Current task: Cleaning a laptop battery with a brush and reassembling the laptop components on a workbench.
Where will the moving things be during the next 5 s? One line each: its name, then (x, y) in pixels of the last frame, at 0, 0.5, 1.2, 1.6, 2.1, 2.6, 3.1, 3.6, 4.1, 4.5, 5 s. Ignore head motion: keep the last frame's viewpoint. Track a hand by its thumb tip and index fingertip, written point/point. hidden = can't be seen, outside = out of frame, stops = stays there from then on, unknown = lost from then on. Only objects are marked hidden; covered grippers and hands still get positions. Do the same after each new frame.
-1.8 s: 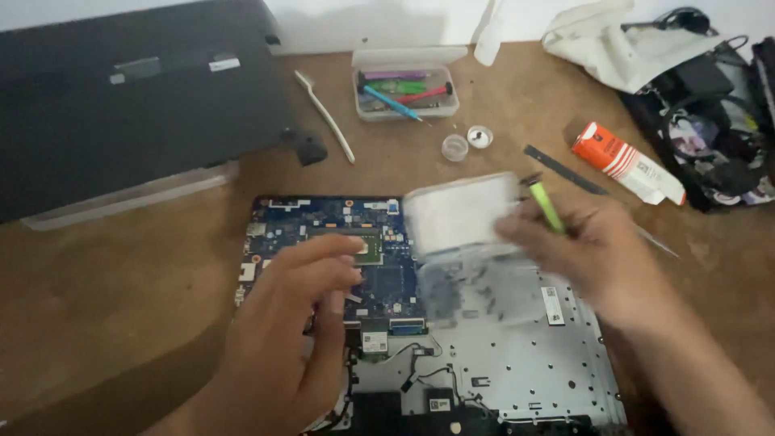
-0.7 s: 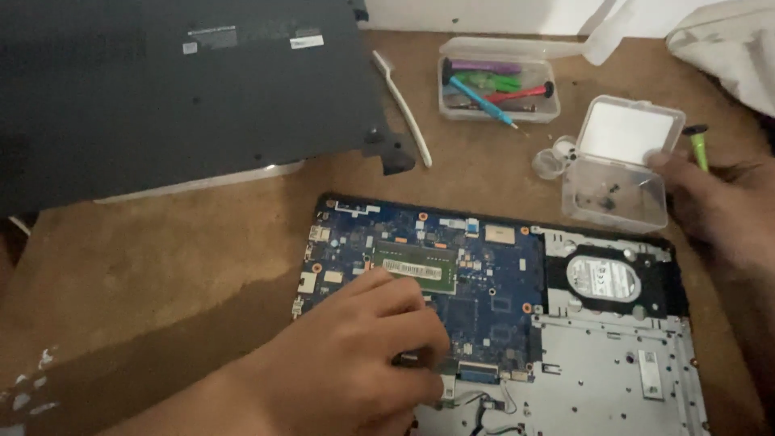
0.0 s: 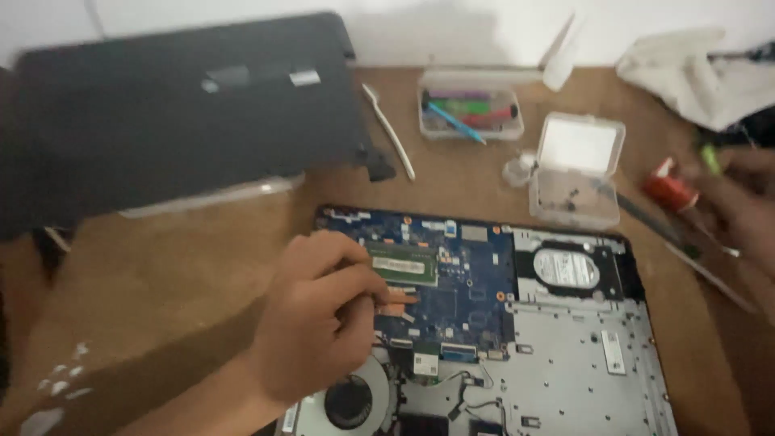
lime green screwdriver: (711, 160) (658, 244) (676, 298) stops
left hand: (366, 271)/(383, 304) (314, 288)/(341, 283) (322, 283)/(344, 279) (327, 284)/(348, 284) (337, 302)/(357, 308) (374, 348)/(388, 339) (354, 316)/(373, 315) (364, 300)/(379, 293) (356, 304)/(370, 304) outside/(495, 413) outside
right hand: (683, 167)/(695, 186) (661, 261)/(652, 254) (656, 268)/(658, 265) (580, 382)/(564, 386) outside outside (730, 189)/(704, 196) outside outside (739, 341)/(757, 346) outside

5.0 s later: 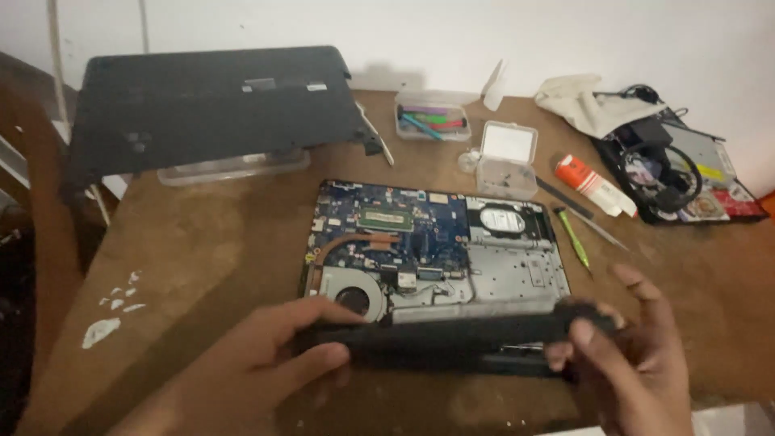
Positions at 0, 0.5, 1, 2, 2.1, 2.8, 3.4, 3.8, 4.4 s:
long black laptop battery: (454, 340) (446, 376) (457, 359) (457, 351) (462, 356) (521, 153) (464, 208) (471, 199) (476, 210)
left hand: (344, 350)/(364, 335) (333, 407)/(337, 363) (352, 387)/(354, 359) (362, 377)/(360, 347) (365, 385)/(364, 352) (394, 189)/(388, 213) (390, 262)/(401, 238) (399, 248)/(414, 237) (404, 262)/(415, 229)
right hand: (582, 333)/(619, 273) (529, 418)/(535, 376) (535, 397)/(542, 359) (541, 391)/(546, 367) (554, 410)/(558, 367) (591, 153)/(590, 136) (521, 166)/(532, 205) (506, 203)/(514, 228) (509, 226)/(497, 204)

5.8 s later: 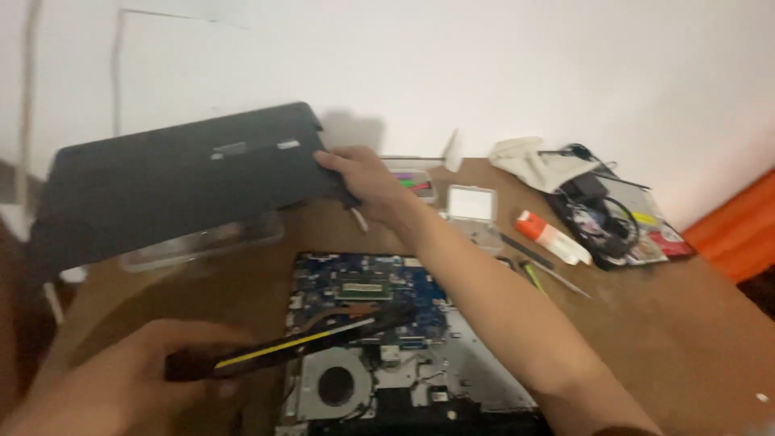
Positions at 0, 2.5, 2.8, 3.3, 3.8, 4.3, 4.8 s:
long black laptop battery: (293, 343) (324, 304) (332, 299) (350, 339) (347, 339) (349, 336) (331, 284)
black laptop bottom cover: (184, 179) (638, 226) stops
left hand: (242, 387)/(277, 360) (276, 353)/(296, 329) (292, 349)/(309, 334) (307, 381)/(321, 345) (303, 383)/(325, 345) (302, 381)/(324, 343) (294, 336)/(309, 301)

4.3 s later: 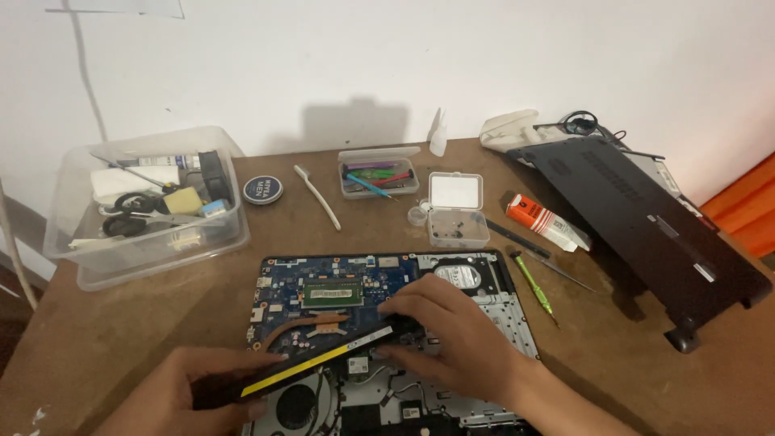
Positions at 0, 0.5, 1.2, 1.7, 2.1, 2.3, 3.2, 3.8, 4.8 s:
long black laptop battery: (309, 361) (289, 303) (279, 300) (318, 310) (285, 311) (294, 310) (284, 306) (294, 318) (293, 329)
white toothbrush: (318, 197) (318, 197) (359, 167) (331, 372) (410, 278) (329, 395) (396, 286) (394, 296) (409, 297)
left hand: (265, 410)/(292, 363) (244, 366)/(266, 323) (227, 348)/(260, 326) (242, 348)/(295, 313) (207, 337)/(284, 314) (201, 334)/(292, 310) (191, 338)/(282, 311) (175, 328)/(277, 315) (166, 333)/(269, 330)
right hand: (380, 352)/(379, 308) (385, 232)/(380, 235) (390, 183)/(392, 197) (366, 357)/(384, 348) (438, 278)/(448, 272) (372, 371)/(390, 370) (427, 297)/(442, 298) (442, 287)/(456, 283) (450, 283)/(472, 276)

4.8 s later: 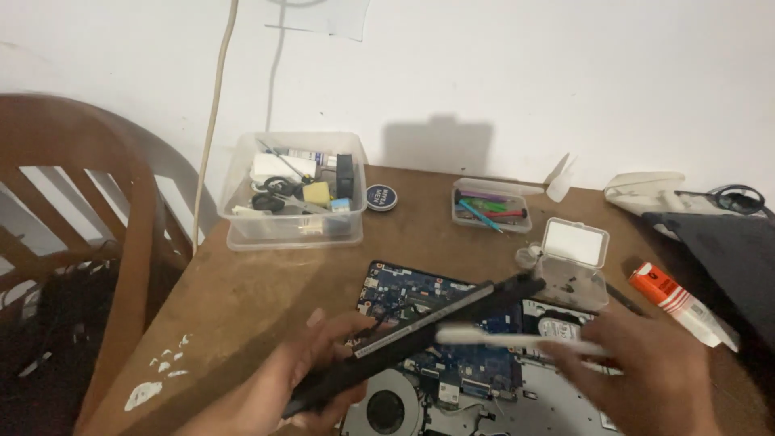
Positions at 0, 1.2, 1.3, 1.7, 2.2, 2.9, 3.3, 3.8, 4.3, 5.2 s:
long black laptop battery: (414, 339) (459, 340) (445, 328) (440, 327) (441, 264) (456, 433) outside outside outside outside
white toothbrush: (521, 342) (431, 391) (505, 339) (514, 358) (653, 281) (536, 286) (703, 347) outside outside outside
left hand: (317, 310)/(386, 333) (374, 413)/(374, 332) (366, 395)/(366, 332) (356, 389)/(362, 339) (399, 374)/(397, 313) (433, 354)/(433, 299) (359, 375)/(337, 378) outside outside outside
right hand: (565, 339)/(593, 339) (463, 383)/(515, 393) (534, 340)/(582, 360) (553, 348)/(584, 361) (558, 336)/(531, 329) outside/(540, 389) outside/(582, 425) outside outside outside

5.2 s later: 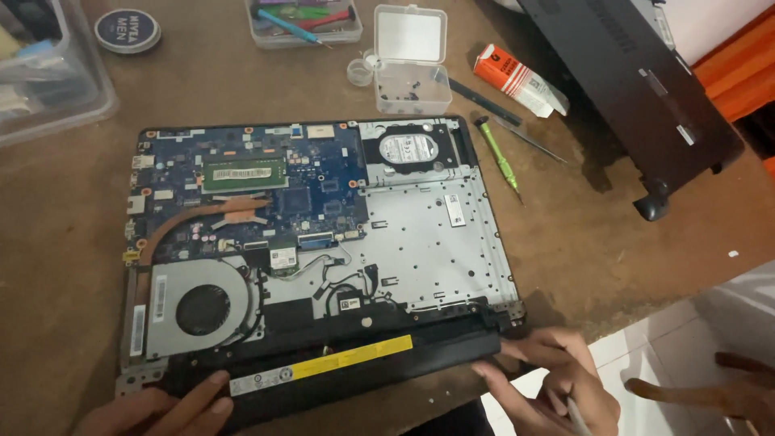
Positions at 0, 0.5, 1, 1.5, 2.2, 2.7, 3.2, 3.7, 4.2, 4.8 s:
long black laptop battery: (345, 369) (343, 361) (347, 358) (346, 358) (319, 371) (310, 377) (402, 338) (340, 347) stops
white toothbrush: (576, 415) (574, 410) (566, 406) (564, 400) hidden hidden hidden (545, 324) (556, 306) (577, 273)
left hand: (183, 418)/(172, 415) (185, 424)/(228, 386) (230, 435)/(237, 392) (224, 420)/(223, 372) outside/(96, 424) outside/(106, 417) outside/(153, 357) (219, 415)/(169, 251) (229, 405)/(180, 256) (224, 410)/(232, 297)
right hand: (478, 361)/(530, 393) (478, 361)/(513, 370) (476, 352)/(533, 386) (479, 355)/(528, 370) unknown

